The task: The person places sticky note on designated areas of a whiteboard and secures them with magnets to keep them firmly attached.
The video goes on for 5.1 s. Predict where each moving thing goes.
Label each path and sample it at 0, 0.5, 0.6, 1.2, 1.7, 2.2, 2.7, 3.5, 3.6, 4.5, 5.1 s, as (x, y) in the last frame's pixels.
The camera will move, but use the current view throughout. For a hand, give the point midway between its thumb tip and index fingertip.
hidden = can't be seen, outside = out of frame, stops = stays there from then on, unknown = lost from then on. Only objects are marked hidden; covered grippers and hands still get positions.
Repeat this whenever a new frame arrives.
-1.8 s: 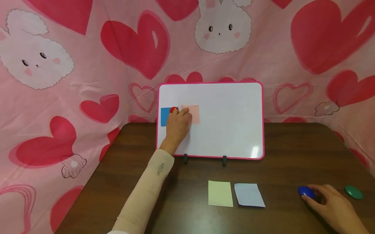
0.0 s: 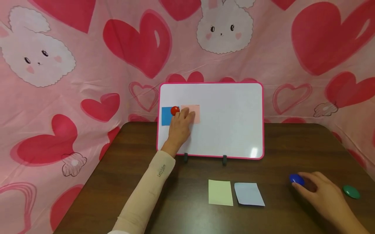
blue round magnet: (297, 180) (283, 167) (280, 166) (268, 156) (252, 145) (236, 135) (226, 125) (209, 115) (208, 114) (196, 109) (195, 110)
right hand: (298, 182) (284, 170) (281, 169) (269, 159) (253, 149) (237, 138) (226, 127) (210, 117) (208, 116) (196, 109) (194, 110)

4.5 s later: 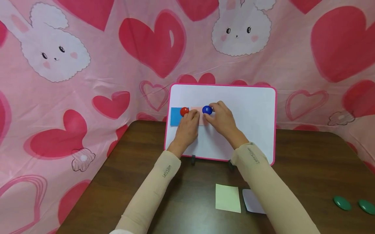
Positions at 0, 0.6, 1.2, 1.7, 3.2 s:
left hand: (199, 119) (199, 118) (199, 119) (199, 120) (218, 191)
right hand: (207, 111) (205, 112) (204, 112) (214, 113) (306, 171)

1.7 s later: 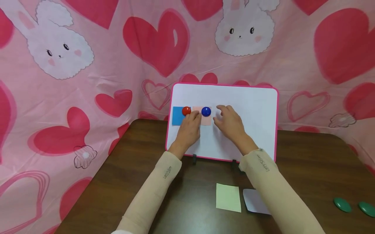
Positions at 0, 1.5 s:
left hand: (201, 119) (219, 191)
right hand: (216, 113) (307, 172)

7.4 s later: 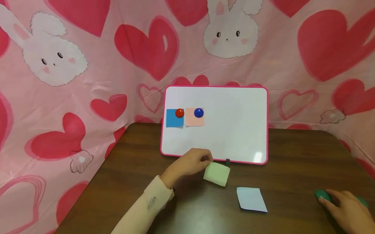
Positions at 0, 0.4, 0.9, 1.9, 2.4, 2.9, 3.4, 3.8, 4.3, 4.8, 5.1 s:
light green sticky note: (217, 174) (215, 154) (214, 144) (215, 129) (217, 124) (216, 119) (216, 117) stops
left hand: (211, 164) (207, 146) (206, 137) (209, 121) (210, 116) (209, 112) (209, 109) stops

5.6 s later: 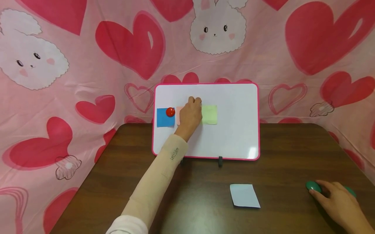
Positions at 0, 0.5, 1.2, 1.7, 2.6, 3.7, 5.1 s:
light green sticky note: (209, 115) (219, 145) (229, 154) (227, 151) (206, 117) stops
left hand: (201, 105) (207, 109) (235, 147) (232, 144) (199, 110) (200, 112) (203, 113)

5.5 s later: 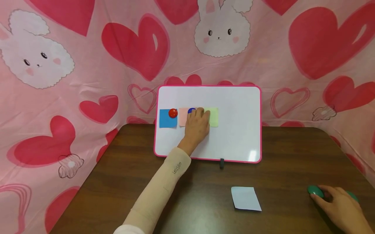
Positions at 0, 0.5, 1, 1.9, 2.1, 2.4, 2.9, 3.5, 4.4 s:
green round magnet: (315, 191) (315, 191) (312, 185) (291, 164) (286, 158) (278, 152) (264, 142) (243, 131) (225, 117)
right hand: (320, 193) (320, 192) (316, 184) (293, 165) (288, 160) (280, 154) (266, 145) (244, 134) (225, 118)

